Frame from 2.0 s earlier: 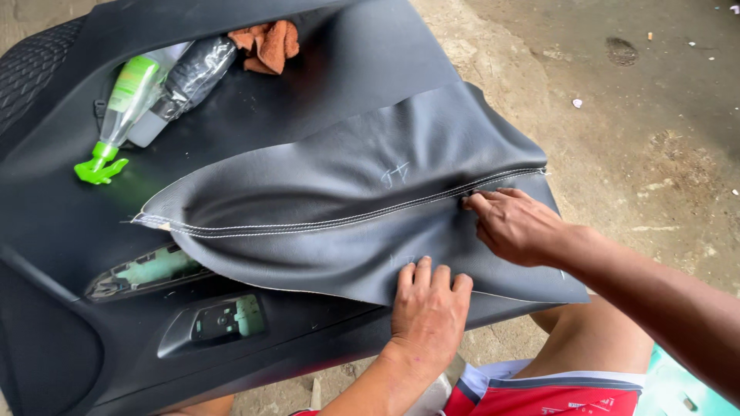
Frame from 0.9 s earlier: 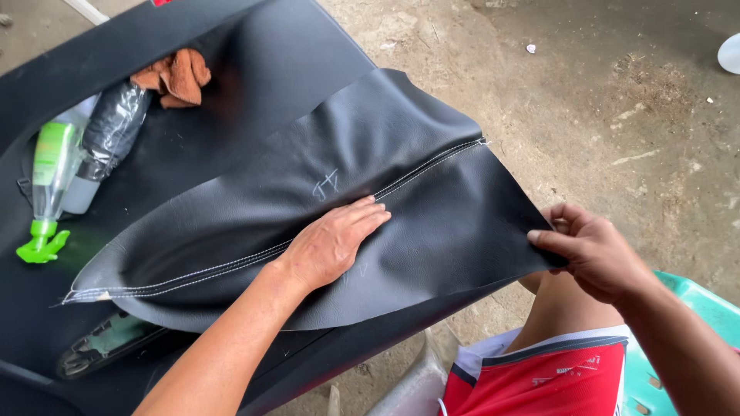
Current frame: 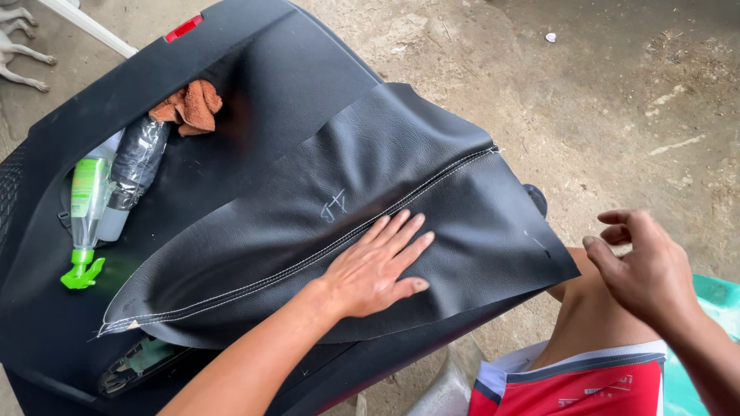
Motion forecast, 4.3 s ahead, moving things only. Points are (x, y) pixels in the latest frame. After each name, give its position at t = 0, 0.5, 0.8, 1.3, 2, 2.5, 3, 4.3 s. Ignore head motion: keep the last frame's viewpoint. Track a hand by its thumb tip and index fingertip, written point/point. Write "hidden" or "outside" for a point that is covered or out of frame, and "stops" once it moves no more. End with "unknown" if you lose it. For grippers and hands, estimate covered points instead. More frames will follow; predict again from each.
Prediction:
left hand: (424, 284)/(427, 231) (428, 262)/(430, 213) (388, 304)/(376, 244) (373, 313)/(355, 253) (383, 319)/(367, 263) (348, 322)/(330, 268) (363, 320)/(341, 265) (308, 363)/(286, 318)
right hand: (583, 244)/(597, 224) (454, 285)/(448, 261) (371, 288)/(349, 256) (384, 293)/(372, 235) (485, 249)/(482, 187) (394, 281)/(387, 237) (379, 272)/(370, 236) (519, 216)/(532, 162)

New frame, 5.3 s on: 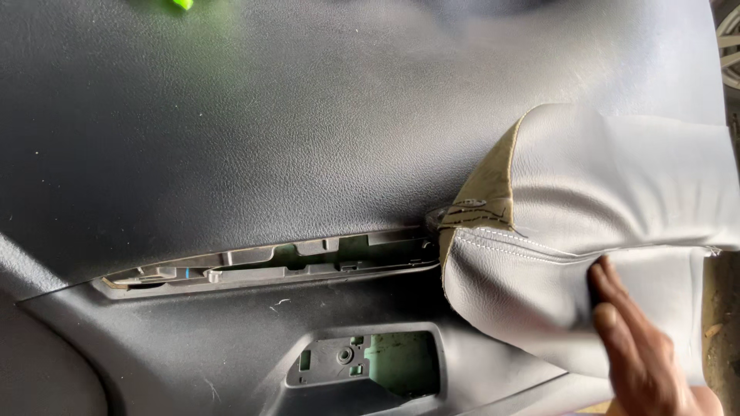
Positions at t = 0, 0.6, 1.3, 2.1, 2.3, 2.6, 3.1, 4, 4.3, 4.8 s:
black leather piece with white stitching: (590, 248) (536, 255) (555, 259) (621, 262) (595, 265) (587, 260) (582, 250) (576, 270) (564, 263) (562, 245)
left hand: (575, 378)/(564, 358) (570, 396)/(549, 336) (580, 377)/(557, 308) (607, 373)/(607, 304) (611, 352)/(613, 289) (537, 376)/(546, 308) (558, 353)/(563, 289) (452, 378)/(470, 322) (488, 367)/(490, 320) (591, 342)/(577, 274)
right hand: (608, 308)/(605, 266) (593, 301)/(578, 270) (625, 285)/(615, 252) (683, 329)/(694, 257) (619, 342)/(599, 274) (684, 291)/(696, 241) (620, 329)/(621, 255) (567, 320)/(559, 270) (618, 284)/(624, 240) (630, 278)/(623, 233)

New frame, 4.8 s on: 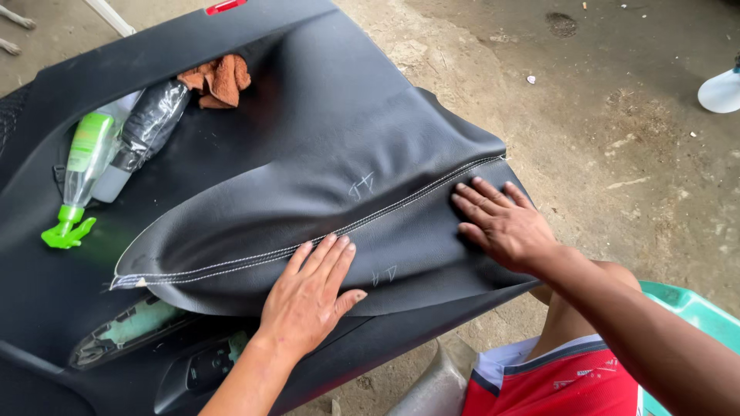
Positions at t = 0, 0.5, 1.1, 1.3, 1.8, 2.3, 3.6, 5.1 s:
black leather piece with white stitching: (349, 224) (344, 227) (351, 249) (349, 249) (344, 253) (346, 251) (351, 224) (327, 215)
left hand: (360, 293)/(344, 244) (294, 342)/(275, 310) (354, 341)/(344, 316) (368, 345)/(358, 323) (371, 340)/(366, 332) (360, 272)/(352, 274) (331, 223)/(329, 228) (294, 186)/(290, 185)
right hand: (452, 231)/(444, 194) (524, 241)/(545, 204) (525, 201)/(515, 204) (505, 186)/(498, 190) (495, 179)/(491, 183) (470, 242)/(475, 202) (432, 193)/(440, 185) (389, 170)/(391, 163)

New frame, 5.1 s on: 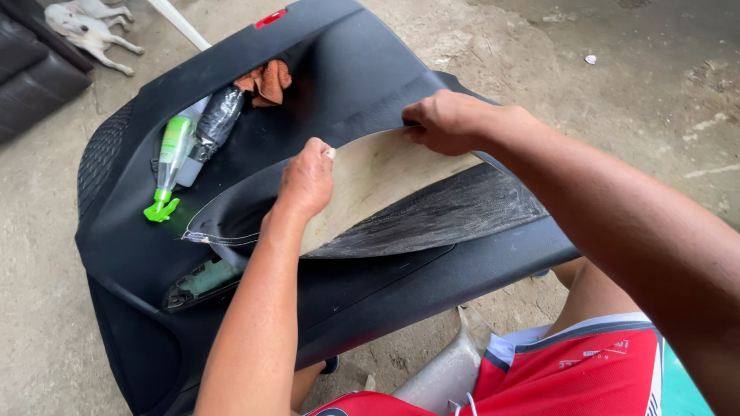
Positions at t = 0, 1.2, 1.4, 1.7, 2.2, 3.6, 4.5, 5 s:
black leather piece with white stitching: (356, 179) (342, 180) (338, 177) (339, 175) (341, 175) (333, 179) (344, 183) (370, 198)
left hand: (329, 153)/(327, 154) (307, 195)/(297, 190) (302, 187)/(293, 183) (302, 180)/(294, 175) (304, 178)/(296, 170) (430, 244)/(391, 209) (313, 202)/(318, 194) (402, 191)/(398, 202)
right hand: (409, 137)/(414, 132) (388, 115)/(389, 107) (388, 111)/(391, 104) (387, 112)/(392, 105) (393, 111)/(395, 102) (391, 119)/(395, 114) (412, 163)/(424, 157) (458, 243)/(447, 227)

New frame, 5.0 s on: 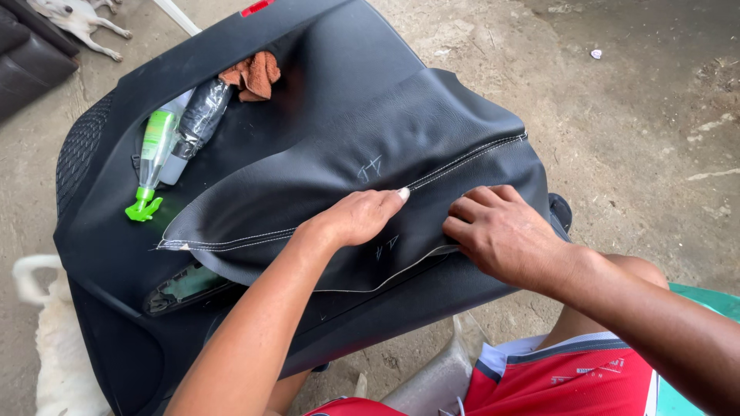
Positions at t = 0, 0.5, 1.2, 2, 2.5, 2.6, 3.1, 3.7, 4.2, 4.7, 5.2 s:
black leather piece with white stitching: (368, 199) (367, 197) (370, 200) (375, 188) (379, 190) (380, 189) (383, 195) (388, 191) (377, 194) stops
left hand: (402, 192)/(399, 202) (418, 194)/(407, 185) (416, 210)/(423, 183) (442, 198)/(460, 177) (411, 218)/(429, 193) (417, 216)/(438, 192) (383, 247)/(401, 215) (479, 202)/(501, 172) (470, 200)/(495, 171) (401, 242)/(421, 209) (479, 206)/(501, 170)
right hand: (460, 249)/(449, 232) (461, 254)/(453, 240) (475, 253)/(459, 233) (489, 225)/(485, 213) (492, 249)/(487, 234) (490, 255)/(486, 239) (507, 263)/(492, 239) (561, 259)/(536, 227) (575, 261)/(549, 231) (574, 269)/(551, 238) (567, 282)/(539, 252)

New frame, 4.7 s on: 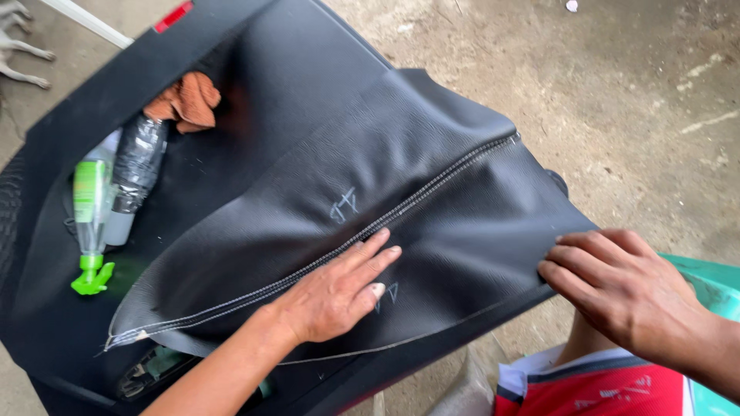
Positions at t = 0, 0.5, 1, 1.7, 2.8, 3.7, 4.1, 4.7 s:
black leather piece with white stitching: (343, 243) (346, 238) (357, 237) (350, 240) (345, 240) (348, 225) (344, 231) (350, 228)
left hand: (379, 291)/(397, 247) (463, 237)/(483, 193) (410, 293)/(423, 238) (426, 291)/(440, 228) (475, 305)/(473, 234) (422, 306)/(424, 269) (414, 310)/(420, 282) (455, 268)/(425, 213)
right hand: (576, 299)/(547, 265) (569, 315)/(535, 282) (579, 318)/(552, 290) (574, 324)/(547, 292) (556, 307)/(547, 280) (538, 189)/(541, 198) (529, 181)/(534, 190) (541, 193)/(549, 204)

